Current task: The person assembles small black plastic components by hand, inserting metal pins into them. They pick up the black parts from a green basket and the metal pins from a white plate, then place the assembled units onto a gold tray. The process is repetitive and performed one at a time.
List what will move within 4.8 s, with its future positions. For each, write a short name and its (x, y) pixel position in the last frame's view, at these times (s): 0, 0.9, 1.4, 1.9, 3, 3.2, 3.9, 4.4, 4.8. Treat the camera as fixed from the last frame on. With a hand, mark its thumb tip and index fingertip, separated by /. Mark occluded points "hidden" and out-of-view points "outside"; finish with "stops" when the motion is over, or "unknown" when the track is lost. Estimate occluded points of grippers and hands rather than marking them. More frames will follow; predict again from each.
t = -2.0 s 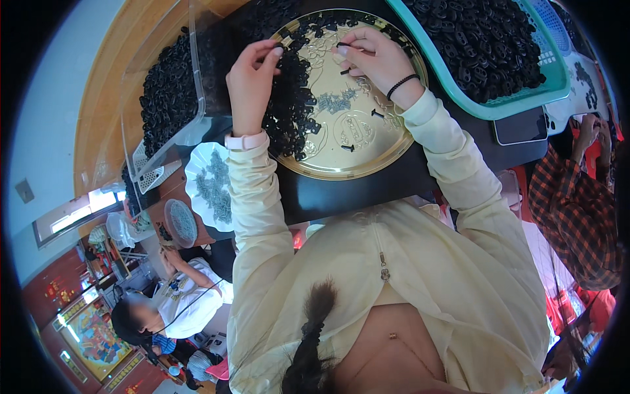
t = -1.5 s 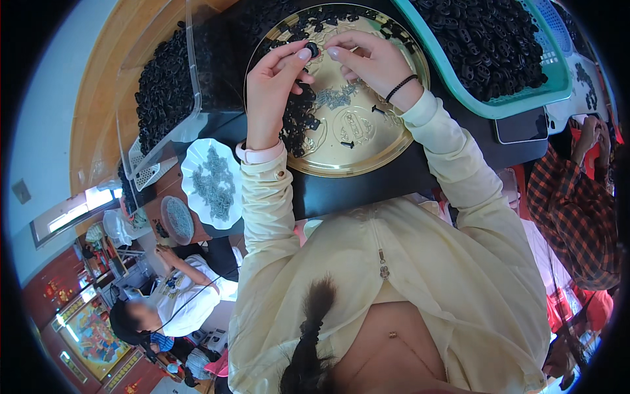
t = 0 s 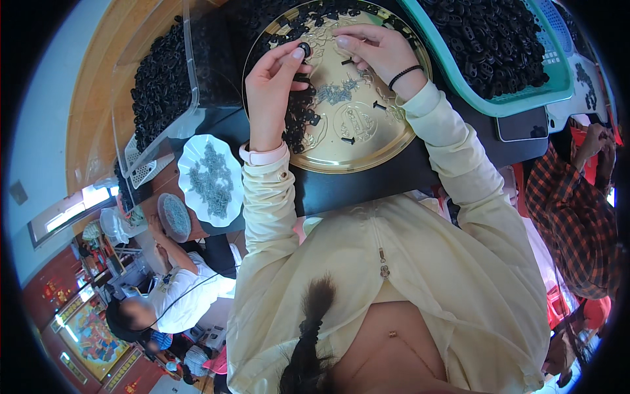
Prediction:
small black plastic insert: (335, 36) (330, 48) (327, 48) (324, 50) stops
left hand: (299, 53)/(300, 44) (308, 55)/(308, 45) stops
right hand: (341, 42)/(336, 35) (337, 49)/(328, 39) (333, 50)/(328, 41) (332, 51)/(325, 43) (331, 49)/(326, 45) (332, 48)/(324, 45) (333, 51)/(324, 39) stops

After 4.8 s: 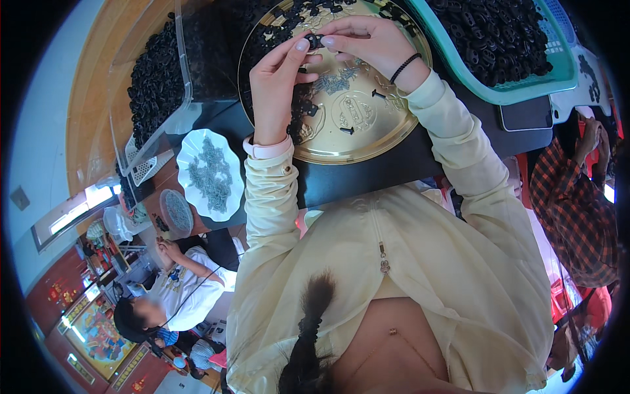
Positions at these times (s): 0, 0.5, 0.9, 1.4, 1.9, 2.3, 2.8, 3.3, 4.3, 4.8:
handful of black plastic parts: hidden hidden hidden hidden hidden (179, 45) (123, 42) (313, 7) (297, 26) (297, 26)
left hand: (305, 44)/(307, 34) (303, 48)/(308, 39) (300, 45)/(308, 38) (117, 80)/(123, 69) (171, 56)/(169, 46) (194, 50)/(191, 35) (116, 23)/(130, 30) (326, 10)/(314, 7) (311, 68)/(312, 55) (290, 60)/(290, 49)
right hand: (327, 42)/(319, 30) (324, 48)/(305, 33) (321, 50)/(303, 31) outside outside outside outside (362, 10)/(349, 4) (358, 10)/(345, 6) (330, 45)/(328, 36)

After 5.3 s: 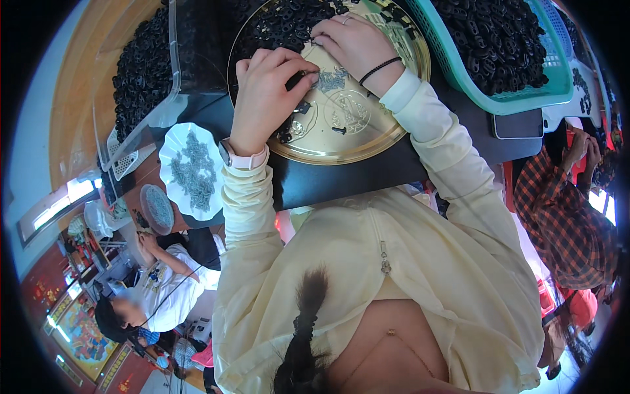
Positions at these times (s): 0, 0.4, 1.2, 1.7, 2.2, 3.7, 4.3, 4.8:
small black plastic insert: hidden (321, 32) (311, 46) (312, 47) (310, 45) (311, 47) (312, 50) (329, 34)
left hand: (311, 77)/(310, 72) (306, 66)/(303, 58) (297, 56)/(295, 46) (301, 56)/(299, 45) (301, 55)/(297, 42) (304, 59)/(302, 48) (305, 58)/(305, 55) (296, 47)/(288, 37)
right hand: (321, 40)/(314, 32) (329, 37)/(323, 28) (318, 47)/(315, 41) (319, 49)/(313, 45) (319, 46)/(311, 41) (320, 52)/(314, 39) (321, 55)/(319, 46) (334, 40)/(326, 35)

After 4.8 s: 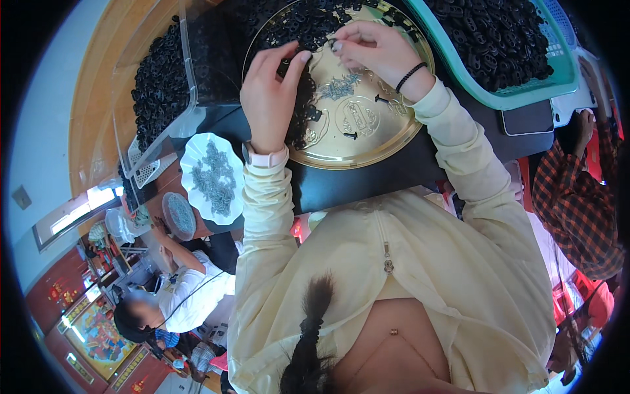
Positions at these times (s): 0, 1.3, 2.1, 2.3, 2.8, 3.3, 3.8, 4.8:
small black plastic insert: (333, 43) (321, 45) (319, 49) (316, 51) hidden hidden hidden hidden
black oval plastic shell: hidden (308, 51) (309, 51) (306, 51) (311, 62) (312, 62) (310, 52) (313, 63)
left hand: (303, 58)/(295, 48) (302, 60)/(299, 43) (309, 62)/(304, 46) (304, 60)/(300, 45) (297, 70)/(303, 54) (298, 66)/(304, 52) (298, 63)/(298, 46) (301, 68)/(309, 53)
right hand: (338, 49)/(331, 44) (332, 50)/(321, 37) (329, 53)/(320, 39) (326, 56)/(318, 40) (323, 71)/(301, 47) (326, 66)/(306, 46) (327, 54)/(318, 42) (321, 65)/(303, 48)

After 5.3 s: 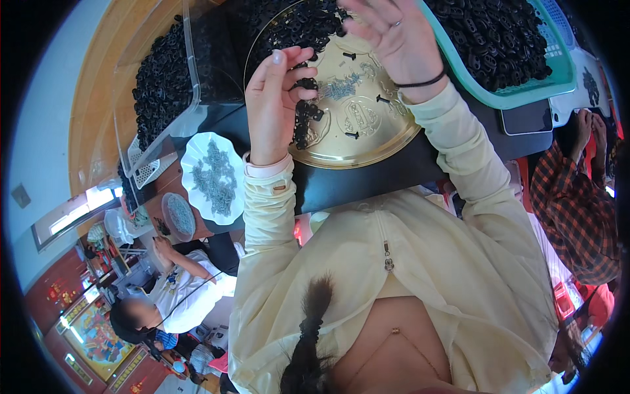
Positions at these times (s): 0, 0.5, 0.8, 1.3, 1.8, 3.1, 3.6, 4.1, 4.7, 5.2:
small black plastic insert: hidden hidden hidden (326, 39) (317, 51) (333, 36) (325, 41) (323, 43) (325, 44) hidden
left hand: (279, 55)/(297, 49) (336, 71)/(333, 60) (338, 66)/(332, 62) (308, 62)/(302, 57) (307, 61)/(302, 53) (295, 48)/(288, 37) (308, 51)/(306, 41) (308, 52)/(305, 44) (313, 54)/(310, 42) (312, 56)/(312, 45)
right hand: outside (358, 20)/(348, 18) (349, 36)/(342, 21) (337, 44)/(331, 35) (330, 51)/(321, 47) (339, 43)/(331, 30) (336, 46)/(327, 33) (335, 47)/(326, 34) (333, 50)/(324, 37) (330, 59)/(320, 39)

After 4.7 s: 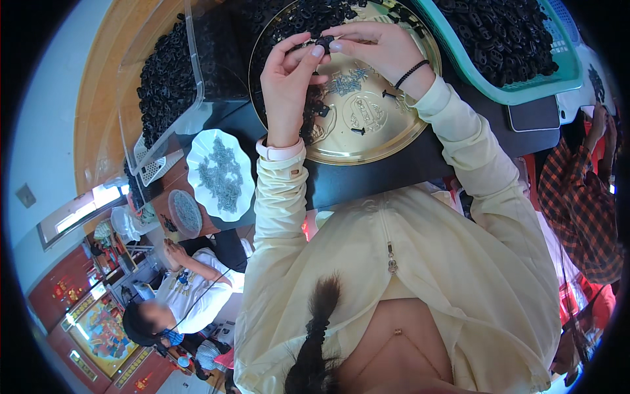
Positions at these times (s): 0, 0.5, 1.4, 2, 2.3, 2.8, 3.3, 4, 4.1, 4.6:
black oval plastic shell: (322, 44) (326, 46) (333, 57) (328, 52) (325, 49) (319, 43) hidden hidden hidden hidden
small black plastic insert: hidden hidden hidden hidden hidden hidden (356, 36) (356, 36) (353, 41) (334, 41)
left hand: (316, 51)/(314, 38) (315, 52)/(316, 41) (321, 57)/(327, 48) (384, 87)/(392, 83) (332, 56)/(337, 44) (301, 44)/(307, 34) (278, 42)/(299, 39) (303, 52)/(300, 42) (307, 51)/(303, 42) (327, 44)/(323, 37)
right hand: (337, 46)/(327, 33) (334, 55)/(323, 35) (338, 69)/(324, 43) (332, 50)/(326, 40) (337, 48)/(328, 38) (331, 53)/(320, 33) outside (354, 35)/(348, 26) (354, 32)/(348, 26) (343, 40)/(338, 32)

